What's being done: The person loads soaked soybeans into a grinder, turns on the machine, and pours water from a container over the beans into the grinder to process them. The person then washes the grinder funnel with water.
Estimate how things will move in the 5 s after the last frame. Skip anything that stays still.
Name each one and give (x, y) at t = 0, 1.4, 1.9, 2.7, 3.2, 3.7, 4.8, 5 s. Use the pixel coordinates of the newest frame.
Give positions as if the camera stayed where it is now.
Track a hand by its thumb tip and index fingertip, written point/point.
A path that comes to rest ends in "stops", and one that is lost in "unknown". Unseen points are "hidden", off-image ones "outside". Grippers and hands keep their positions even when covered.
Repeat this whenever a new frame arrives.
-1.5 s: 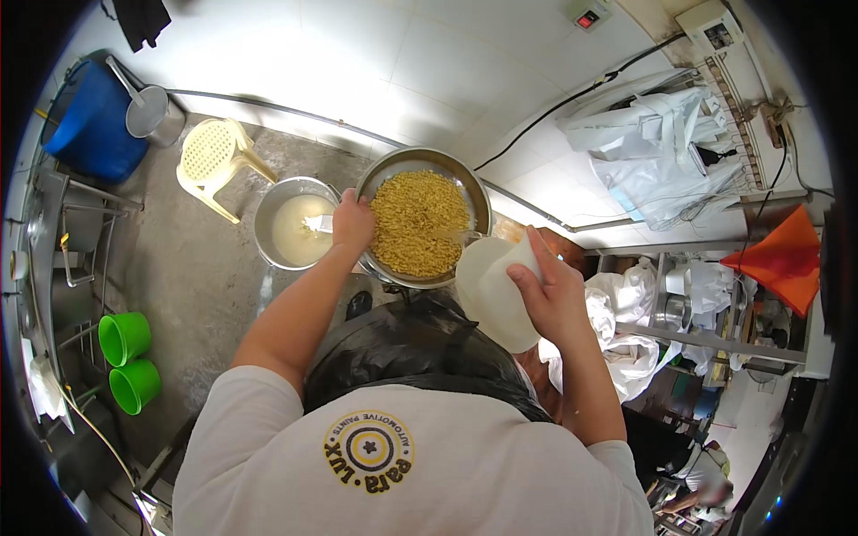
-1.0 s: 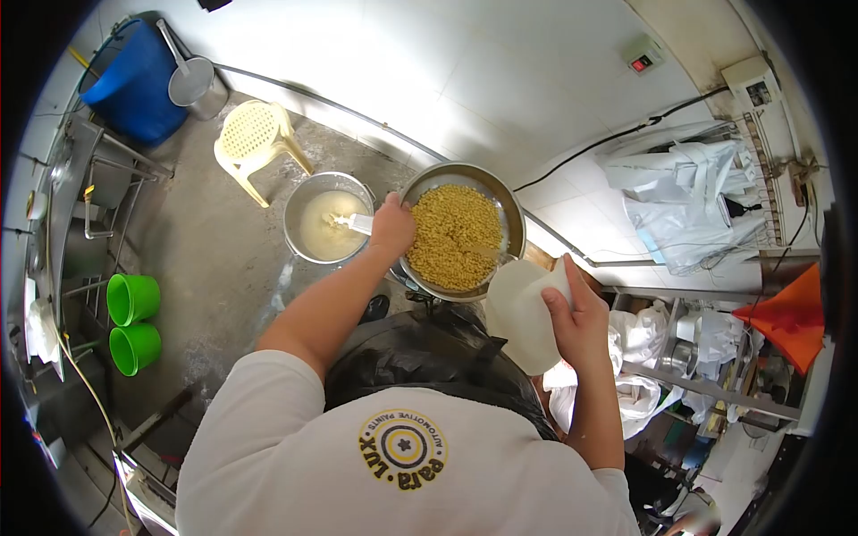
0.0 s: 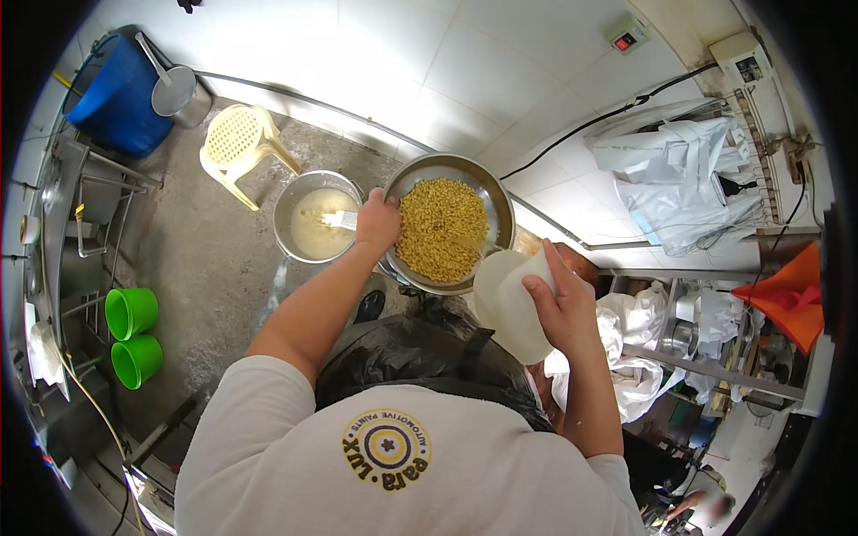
white plastic jug scoop: (513, 304) (512, 304) (510, 303) (513, 306) (518, 301) (541, 346) (554, 347) (529, 359)
right hand: (526, 279)/(548, 243) (518, 275)/(540, 241) (517, 274)/(537, 240) (518, 276)/(538, 241) (536, 275)/(558, 244) (564, 322)/(581, 310) (575, 343)/(584, 338) (539, 388)/(545, 383)

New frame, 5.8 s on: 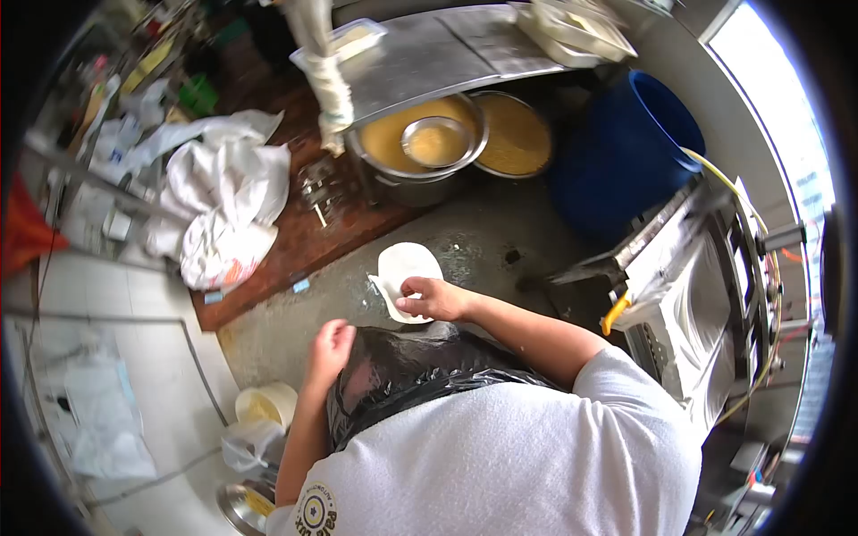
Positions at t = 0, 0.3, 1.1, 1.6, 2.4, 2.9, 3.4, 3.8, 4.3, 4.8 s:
white plastic jug scoop: (408, 280) (435, 207) (383, 60) stops
round metal strainer bowl: (436, 142) (436, 142) (437, 144) (437, 139) (493, 148) (534, 107) (513, 135) (513, 136) (524, 139) (528, 182)
left hand: (350, 330)/(342, 320) (441, 237)/(437, 228) (382, 72)/(365, 63) (479, 81)/(470, 67) (493, 87)/(490, 61) (489, 87)/(488, 62) (492, 87)/(490, 62) (491, 87)/(489, 62) (494, 85)/(492, 58) (478, 257)/(460, 255)
right hand: (397, 302)/(407, 303) (448, 216)/(435, 223) (460, 139)/(473, 133) (460, 144)/(460, 147) (532, 142)/(522, 138) (552, 113)/(559, 103) (531, 134)/(538, 132) (528, 139)/(526, 143) (540, 153)/(539, 153) (563, 196)/(553, 188)

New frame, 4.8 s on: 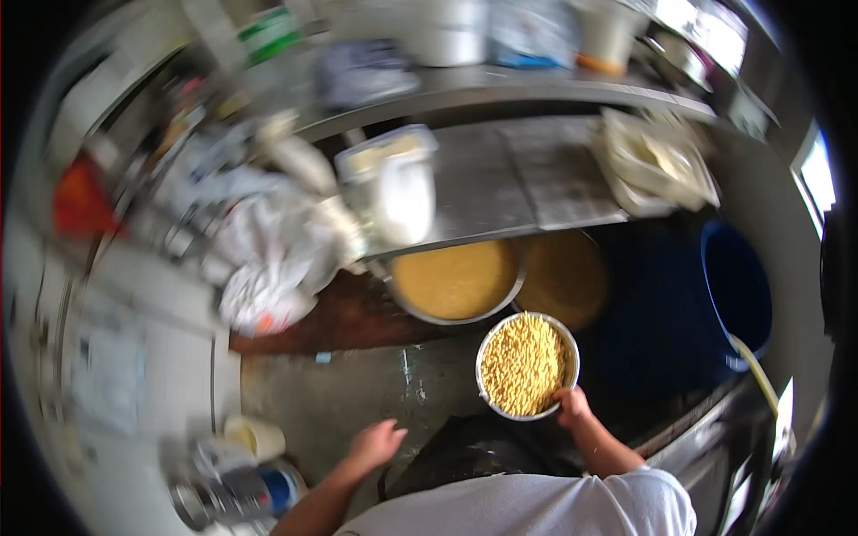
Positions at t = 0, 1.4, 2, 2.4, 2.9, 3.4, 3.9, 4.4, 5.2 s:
white plastic jug scoop: (404, 198) (404, 198) (404, 198) (404, 198) (404, 198) (404, 198) (404, 198) (482, 216) (728, 288)
round metal strainer bowl: (527, 366) (189, 461) (179, 428) (312, 422) (465, 426) (528, 445) (586, 355) (592, 280) (592, 280)
left hand: (403, 432)/(394, 422) outside outside (190, 509)/(195, 511) (241, 459)/(242, 456) (358, 410)/(356, 401) (397, 190)/(370, 176) (498, 182)/(485, 184) (622, 231)/(611, 232)
right hand: (553, 395)/(549, 382) (152, 464)/(137, 452) (139, 456)/(127, 441) (234, 458)/(238, 449) (426, 482)/(437, 471) (517, 482)/(528, 478) (600, 349)/(606, 348) (587, 257)/(591, 254) (739, 267)/(745, 260)

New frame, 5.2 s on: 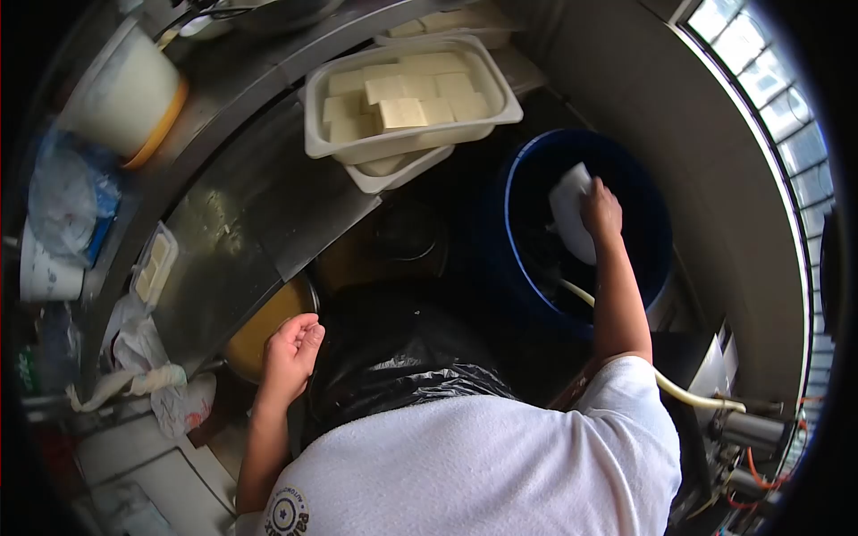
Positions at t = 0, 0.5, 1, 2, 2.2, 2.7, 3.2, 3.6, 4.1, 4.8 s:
white plastic jug scoop: (574, 214) (568, 204) (563, 195) (222, 470) (221, 500) (206, 534) outside outside outside outside
left hand: (320, 328)/(315, 320) (296, 414)/(292, 412) (274, 436)/(269, 429) outside outside outside outside outside outside outside
right hand: (584, 194)/(593, 179) (542, 246)/(548, 246) (563, 180)/(565, 186) (202, 483)/(198, 474) (206, 514)/(197, 507) outside outside outside outside outside

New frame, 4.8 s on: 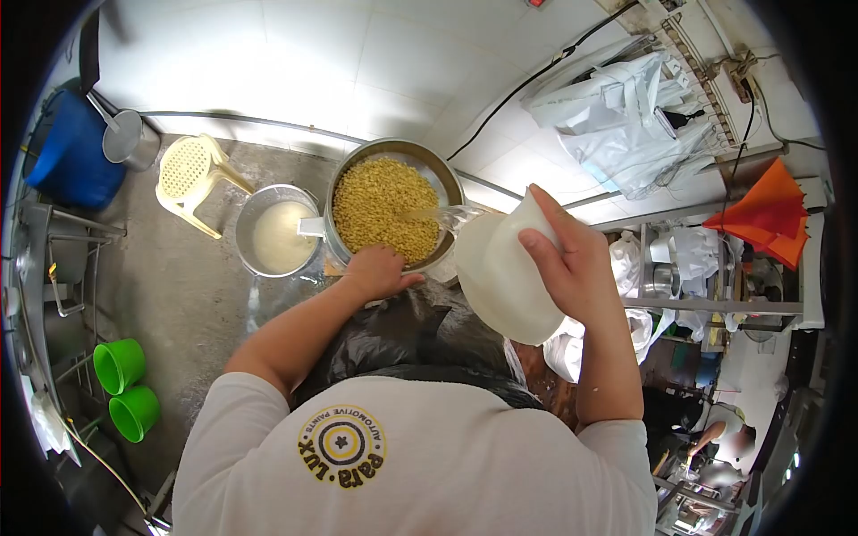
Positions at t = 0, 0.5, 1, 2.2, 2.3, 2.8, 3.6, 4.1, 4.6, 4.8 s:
white plastic jug scoop: (508, 271) (505, 265) (504, 263) (495, 258) stops
right hand: (526, 235)/(536, 190) (520, 222)/(532, 180) (518, 218)/(529, 178) (500, 208)/(512, 172) (499, 207)/(512, 171) (498, 205)/(509, 170) (490, 203)/(500, 171) (485, 202)/(494, 168) stops

